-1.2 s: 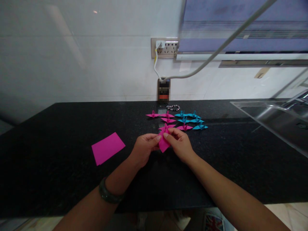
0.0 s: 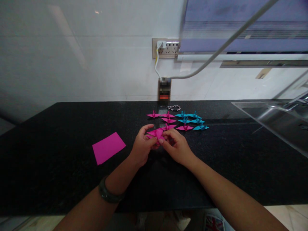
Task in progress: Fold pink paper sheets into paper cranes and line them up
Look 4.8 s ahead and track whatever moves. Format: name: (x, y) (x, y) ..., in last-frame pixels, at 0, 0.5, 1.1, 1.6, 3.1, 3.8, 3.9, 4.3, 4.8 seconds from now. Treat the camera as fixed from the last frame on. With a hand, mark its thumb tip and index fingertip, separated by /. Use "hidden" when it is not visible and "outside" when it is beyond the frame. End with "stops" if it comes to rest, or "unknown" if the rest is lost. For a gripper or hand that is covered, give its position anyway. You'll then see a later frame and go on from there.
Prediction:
partly folded pink paper crane: (157, 134) (158, 136) (158, 136) (158, 137) (158, 136) (158, 135) (157, 135) (157, 137) (161, 142)
left hand: (160, 138)/(157, 129) (160, 137)/(155, 133) (160, 139)/(158, 132) (159, 139)/(159, 132) (158, 138)/(160, 131) (156, 135)/(154, 124) (155, 133)/(152, 124) (156, 134)/(157, 134) (161, 139)/(163, 137)
right hand: (162, 140)/(161, 138) (163, 139)/(161, 137) (164, 137)/(164, 140) (164, 136)/(165, 137) (164, 135)/(166, 140) (163, 137)/(165, 142) (159, 141)/(162, 147) (159, 141)/(164, 146) (163, 139)/(163, 139)

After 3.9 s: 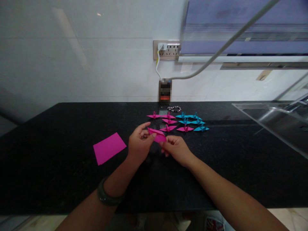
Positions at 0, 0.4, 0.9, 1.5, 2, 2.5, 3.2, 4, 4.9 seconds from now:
partly folded pink paper crane: (158, 136) (157, 138) (162, 143) (159, 139) (157, 139) (162, 138) (162, 139) (161, 142) (162, 143)
left hand: (156, 134)/(152, 125) (157, 134)/(158, 135) (161, 140)/(163, 137) (158, 136)/(159, 135) (156, 133)/(154, 133) (160, 137)/(158, 136) (161, 137)/(161, 133) (160, 134)/(164, 139) (163, 138)/(164, 139)
right hand: (160, 142)/(162, 148) (160, 142)/(164, 147) (164, 140)/(164, 139) (161, 146)/(156, 134) (161, 144)/(160, 134) (167, 138)/(165, 138) (166, 138)/(165, 131) (166, 137)/(164, 140) (164, 138)/(163, 138)

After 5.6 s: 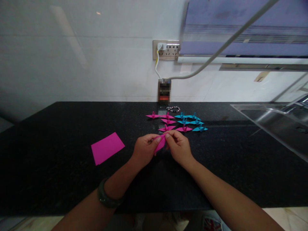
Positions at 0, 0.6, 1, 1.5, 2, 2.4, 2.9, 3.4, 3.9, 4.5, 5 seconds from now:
partly folded pink paper crane: (161, 142) (161, 143) (162, 141) (161, 141) (164, 140) (165, 142) (163, 138) (160, 135) (160, 141) (160, 139) (159, 146)
left hand: (162, 138)/(163, 139) (162, 141)/(164, 140) (161, 138)/(161, 135) (158, 137)/(160, 134) (163, 140)/(164, 143) (164, 141)/(164, 144) (162, 139)/(161, 142) (160, 138)/(160, 139) (161, 139)/(159, 134) (160, 139)/(159, 134) (161, 139)/(161, 141)
right hand: (167, 136)/(164, 136) (162, 138)/(162, 139) (165, 135)/(165, 137) (166, 136)/(165, 138) (163, 138)/(163, 138) (165, 136)/(164, 139) (173, 128)/(167, 132) (165, 134)/(166, 138) (162, 140)/(163, 141) (163, 138)/(163, 138) (161, 143)/(161, 135)

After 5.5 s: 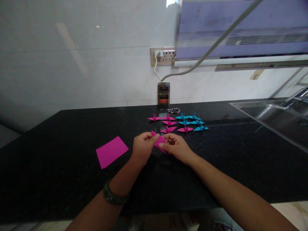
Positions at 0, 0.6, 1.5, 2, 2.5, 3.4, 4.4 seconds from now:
partly folded pink paper crane: (160, 142) (159, 141) (161, 143) (155, 138) (160, 144) (161, 142) (162, 140)
left hand: (160, 135)/(158, 138) (156, 133)/(158, 138) (161, 137)/(162, 146) (151, 130)/(152, 141) (162, 136)/(162, 146) (161, 139)/(159, 145) (158, 134)/(157, 138)
right hand: (160, 145)/(161, 143) (160, 146)/(161, 150) (157, 151)/(159, 158) (159, 146)/(160, 153) (162, 140)/(165, 146) (165, 137)/(166, 143) (166, 137)/(169, 142)

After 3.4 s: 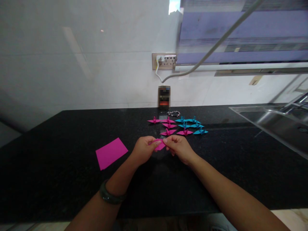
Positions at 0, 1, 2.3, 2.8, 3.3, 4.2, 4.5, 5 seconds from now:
partly folded pink paper crane: (160, 144) (161, 142) (158, 139) (158, 141) (159, 140) (160, 137) stops
left hand: (161, 141)/(159, 148) (158, 137)/(156, 140) (159, 136)/(162, 139) (161, 138)/(164, 141) (163, 142)/(165, 142) (162, 141)/(162, 144) stops
right hand: (164, 140)/(166, 146) (166, 139)/(168, 145) (162, 145)/(159, 145) (164, 144)/(162, 147) stops

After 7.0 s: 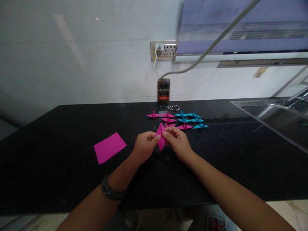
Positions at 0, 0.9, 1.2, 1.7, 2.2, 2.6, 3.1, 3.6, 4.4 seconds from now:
right hand: (164, 134)/(164, 133) (164, 134)/(165, 135) (165, 135)/(166, 135) (164, 134)/(165, 135) (163, 136)/(164, 139) (167, 129)/(169, 138) (165, 132)/(168, 138) (164, 134)/(167, 140) (163, 142)/(159, 139)

